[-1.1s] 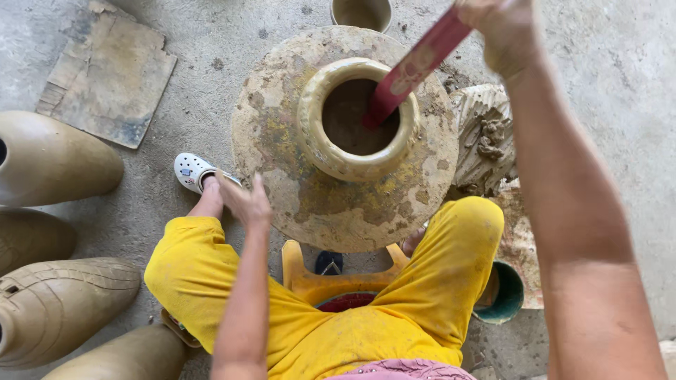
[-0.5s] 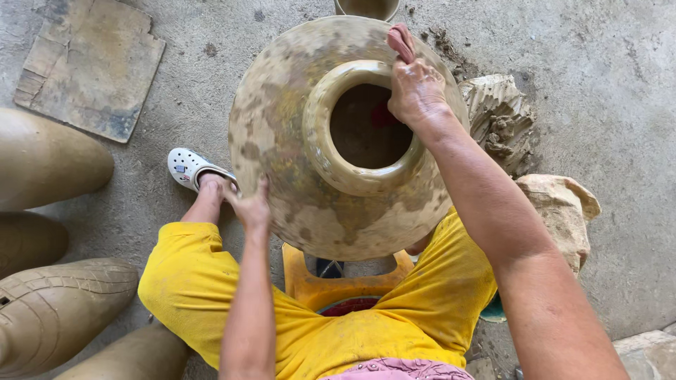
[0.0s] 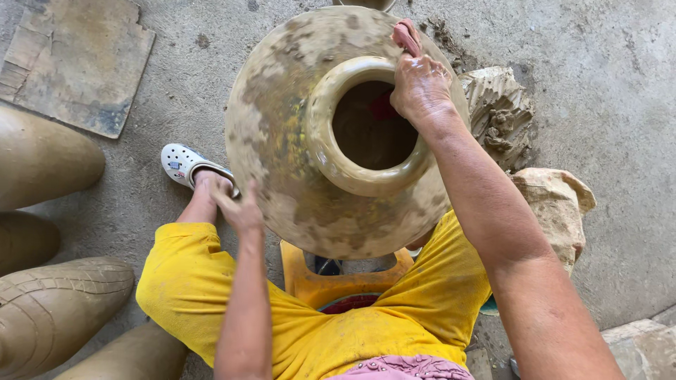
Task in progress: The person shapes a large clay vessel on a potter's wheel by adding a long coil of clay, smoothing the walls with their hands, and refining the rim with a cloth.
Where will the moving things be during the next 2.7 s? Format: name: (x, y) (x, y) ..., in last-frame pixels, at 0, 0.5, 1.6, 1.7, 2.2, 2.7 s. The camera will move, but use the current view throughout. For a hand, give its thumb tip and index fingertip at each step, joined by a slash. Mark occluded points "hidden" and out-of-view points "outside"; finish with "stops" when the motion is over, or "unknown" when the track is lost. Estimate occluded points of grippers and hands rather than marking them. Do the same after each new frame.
left hand: (256, 178)/(212, 172) (302, 227)/(263, 229) (269, 178)/(230, 172) (290, 211)/(257, 213) (268, 191)/(232, 190) (270, 197)/(255, 196)
right hand: (409, 90)/(411, 75) (409, 90)/(412, 77) (406, 94)/(409, 79) (405, 92)/(408, 76) (396, 100)/(407, 80) (407, 93)/(407, 75)

